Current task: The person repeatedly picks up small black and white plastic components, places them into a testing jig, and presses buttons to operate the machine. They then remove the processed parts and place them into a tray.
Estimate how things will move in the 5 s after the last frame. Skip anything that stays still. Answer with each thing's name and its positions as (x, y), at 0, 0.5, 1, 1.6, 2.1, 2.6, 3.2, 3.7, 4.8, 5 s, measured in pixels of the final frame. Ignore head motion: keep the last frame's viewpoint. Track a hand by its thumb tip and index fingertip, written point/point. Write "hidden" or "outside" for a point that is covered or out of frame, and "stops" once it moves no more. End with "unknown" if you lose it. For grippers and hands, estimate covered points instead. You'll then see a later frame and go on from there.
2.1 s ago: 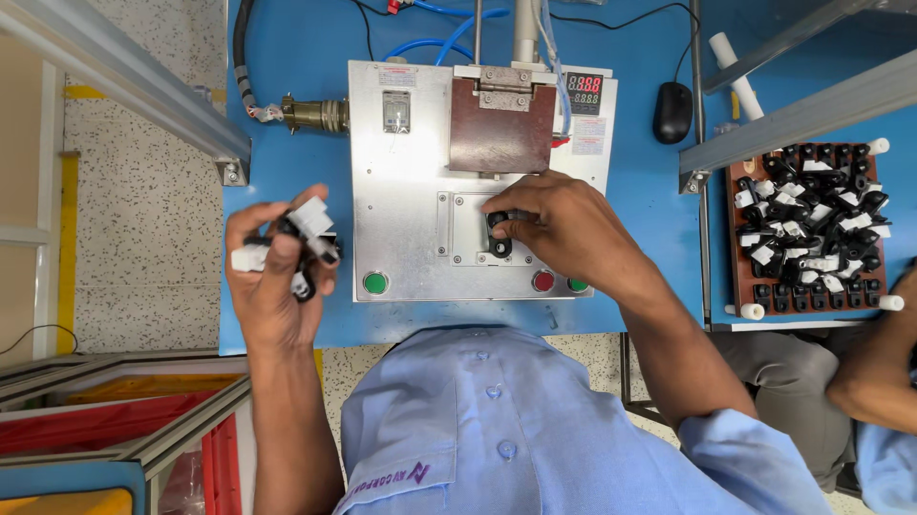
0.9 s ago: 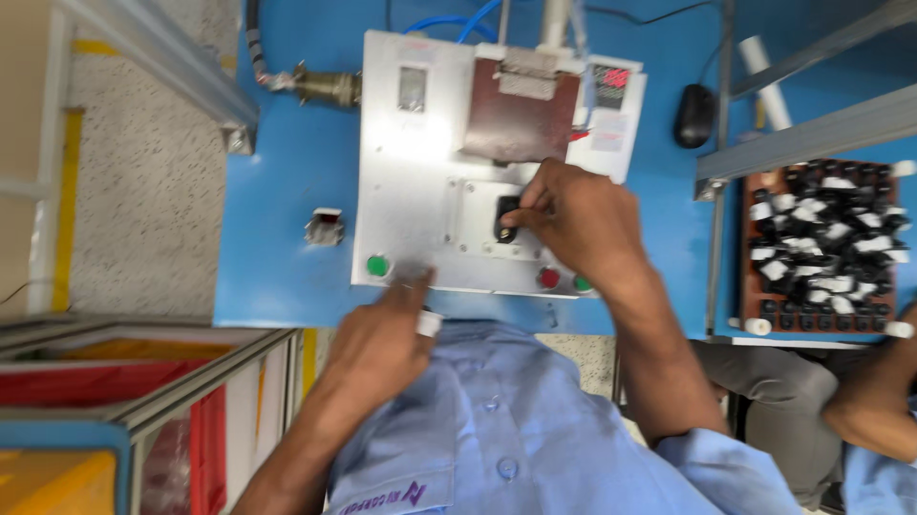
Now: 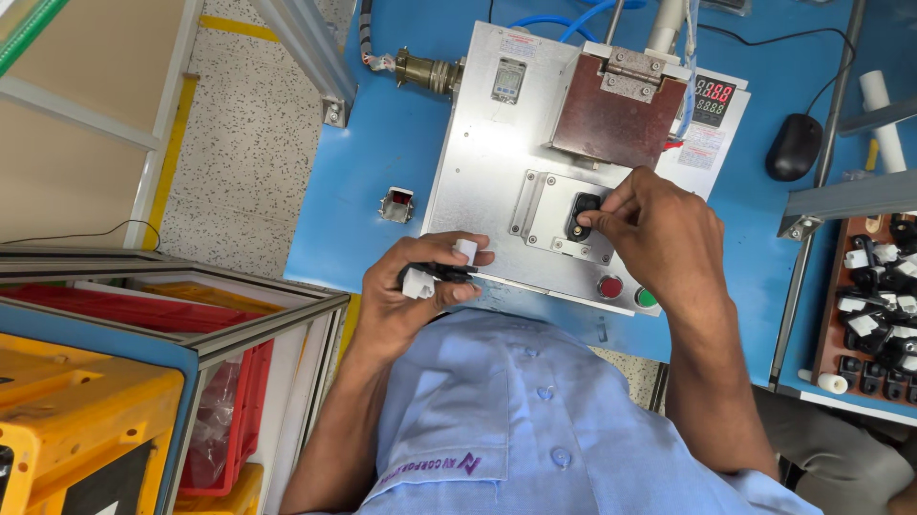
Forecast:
bunch of black and white plastic components: (437, 272) (406, 255) (400, 249) (392, 235) (598, 200) (602, 196) (606, 191) (407, 247) (490, 224) (566, 227)
black and white plastic component: (582, 217) (592, 216) (610, 224) stops
black and white plastic component: hidden hidden hidden hidden hidden (860, 303) (771, 283) (705, 293) (860, 274) (731, 241)
left hand: (469, 296)/(458, 269) (425, 269)/(411, 234) (443, 258)/(428, 232) (425, 243)/(408, 225) (598, 217)/(608, 190) (584, 208)/(587, 190) (612, 213)/(611, 184) (450, 254)/(424, 234) (530, 229)/(515, 199) (601, 232)/(595, 190)
right hand: (588, 218)/(616, 215) (606, 234)/(607, 223) (654, 302)/(654, 279) (656, 297)/(646, 282) outside (871, 305)/(883, 304) (787, 277)/(792, 260) (683, 294)/(692, 272) (840, 273)/(874, 241) (743, 250)/(756, 213)

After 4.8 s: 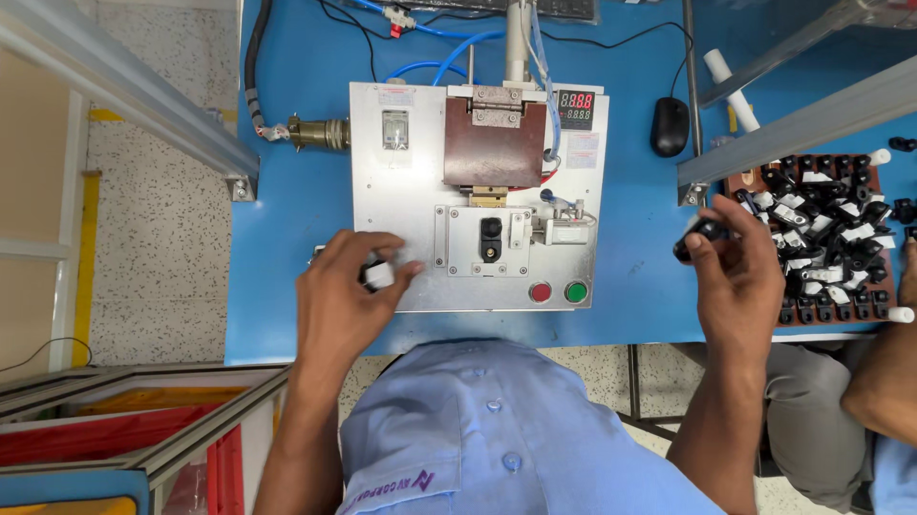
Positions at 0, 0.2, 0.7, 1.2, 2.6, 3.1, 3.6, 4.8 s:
bunch of black and white plastic components: (377, 273) (446, 259) (266, 245) (339, 332) hidden hidden hidden hidden
black and white plastic component: (490, 239) (490, 239) (323, 213) hidden hidden hidden hidden hidden
black and white plastic component: (699, 237) (586, 236) (489, 243) (478, 238) (467, 226) stops
left hand: (415, 268)/(395, 245) (477, 256)/(461, 221) (313, 222)/(294, 203) (355, 327)/(348, 288) unknown
right hand: (682, 241)/(697, 209) (593, 243)/(591, 210) (489, 244)/(484, 215) (481, 238)/(502, 229) (566, 235)/(584, 239) (569, 289)/(561, 287) (564, 284)/(553, 282) (733, 254)/(769, 245)

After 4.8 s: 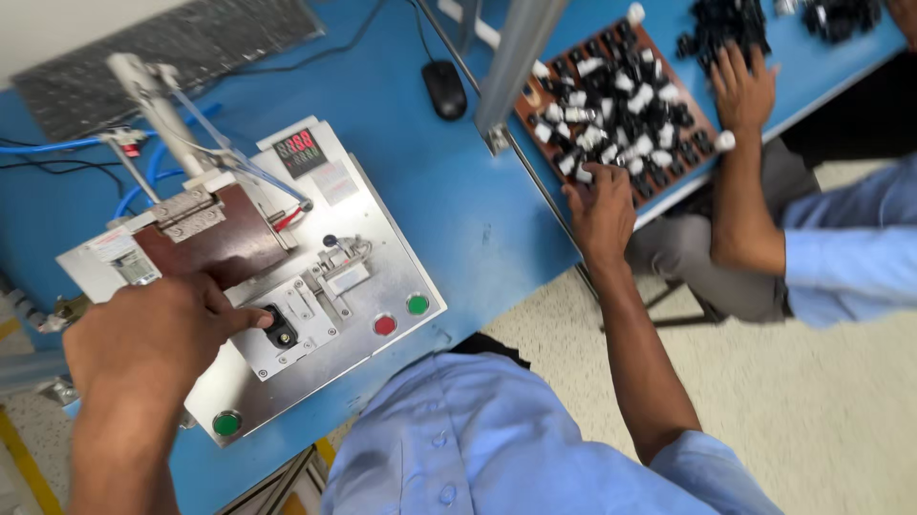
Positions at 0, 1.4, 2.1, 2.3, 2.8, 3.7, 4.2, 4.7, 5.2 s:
black and white plastic component: (278, 326) (278, 326) (278, 326) (278, 326) (278, 326) (96, 474) (176, 457) (201, 460) (177, 451)
black and white plastic component: (586, 175) (483, 235) (436, 280) (430, 270) (481, 293) (262, 348) (257, 341) (254, 353) (254, 353)
left hand: (272, 323)/(230, 322) (178, 453)/(129, 450) (217, 428)/(185, 407) (212, 422)/(178, 403) (199, 440)/(143, 426) outside/(32, 492) outside (214, 456)/(185, 438) (214, 427)/(197, 413)
right hand: (567, 190)/(590, 167) (492, 236)/(483, 228) (399, 311)/(414, 274) (397, 314)/(403, 266) (462, 309)/(459, 277) (235, 367)/(233, 326) (231, 365)/(245, 351) (414, 318)/(421, 275) (399, 317)/(394, 299)

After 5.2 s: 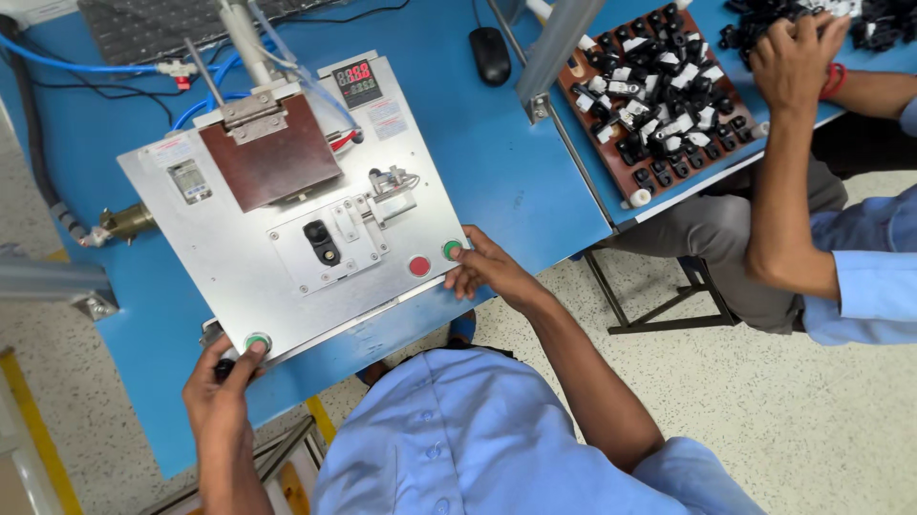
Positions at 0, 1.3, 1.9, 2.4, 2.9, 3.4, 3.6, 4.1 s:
black and white plastic component: (225, 369) hidden (227, 358) (244, 352) (251, 343) (314, 287) (288, 306) (203, 366)
black and white plastic component: (322, 243) (322, 243) (322, 243) (322, 243) (322, 243) (322, 243) (325, 254) (200, 337)
black and white plastic component: hidden (562, 191) (512, 225) (475, 239) (500, 235) (505, 187) (411, 212) (356, 233)
left hand: (267, 343)/(250, 331) (327, 262)/(292, 240) (252, 351)/(214, 362) (265, 351)/(247, 337) (272, 352)/(245, 335) (312, 301)/(278, 283) (317, 258)/(292, 247) (158, 358)/(149, 337)
right hand: (455, 248)/(446, 236) (560, 197)/(570, 192) (515, 230)/(513, 208) (447, 264)/(449, 230) (467, 258)/(472, 230) (490, 213)/(486, 184) (398, 236)/(387, 204) (329, 252)/(310, 214)

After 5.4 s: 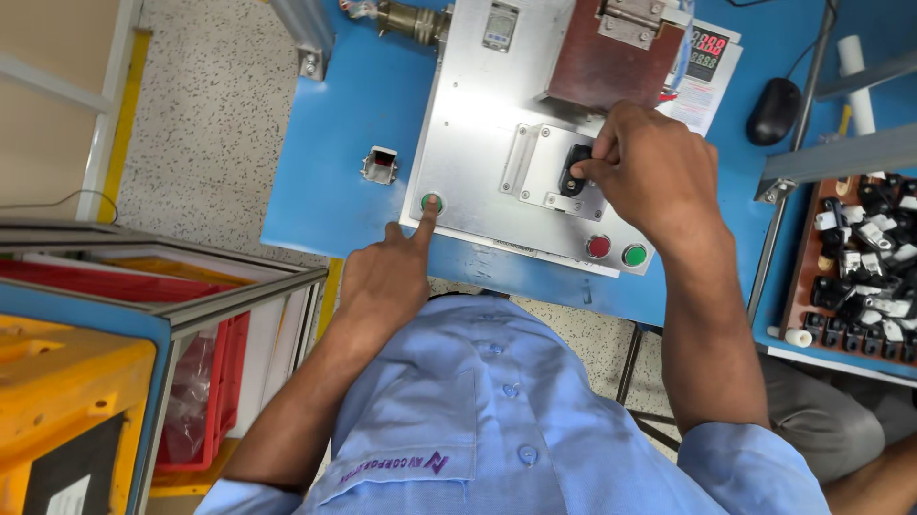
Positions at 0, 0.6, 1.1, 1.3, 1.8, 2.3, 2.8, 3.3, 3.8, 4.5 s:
black and white plastic component: hidden (412, 262) (94, 287) hidden hidden hidden hidden hidden hidden hidden
black and white plastic component: hidden (448, 236) (83, 242) hidden hidden hidden hidden hidden hidden hidden
left hand: (414, 262)/(426, 199) (456, 253)/(430, 232) (225, 228)/(184, 211) unknown
right hand: (578, 169)/(613, 158) (586, 178)/(619, 171) (589, 187)/(617, 184) (627, 216)/(650, 217) (651, 250)/(638, 244) (632, 255)/(620, 250) (669, 263)/(672, 250) outside (910, 329)/(909, 312) (874, 481)/(803, 453)

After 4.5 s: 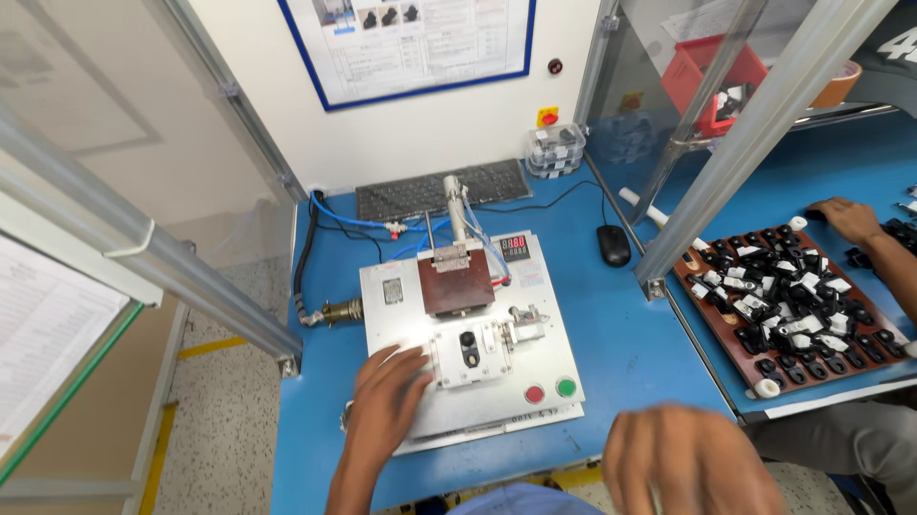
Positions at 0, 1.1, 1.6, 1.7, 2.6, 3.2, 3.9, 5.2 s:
black and white plastic component: (468, 349) (468, 349) (468, 349) (468, 349) (477, 321) (496, 368) (367, 399) (370, 420)
black and white plastic component: hidden hidden hidden (788, 262) (570, 413) (583, 456) (482, 338) (478, 344)
left hand: (423, 380)/(418, 365) (394, 409)/(371, 374) (418, 373)/(399, 349) (443, 368)/(428, 343) (475, 337)/(465, 316) (500, 391)/(483, 364) (350, 403)/(350, 381) (400, 404)/(387, 393)
right hand: (723, 474)/(680, 481) (651, 352)/(645, 348) (774, 263)/(777, 260) (779, 270)/(778, 263) (576, 419)/(565, 388) (585, 461)/(574, 432) (485, 340)/(476, 320) (484, 330)/(482, 323)

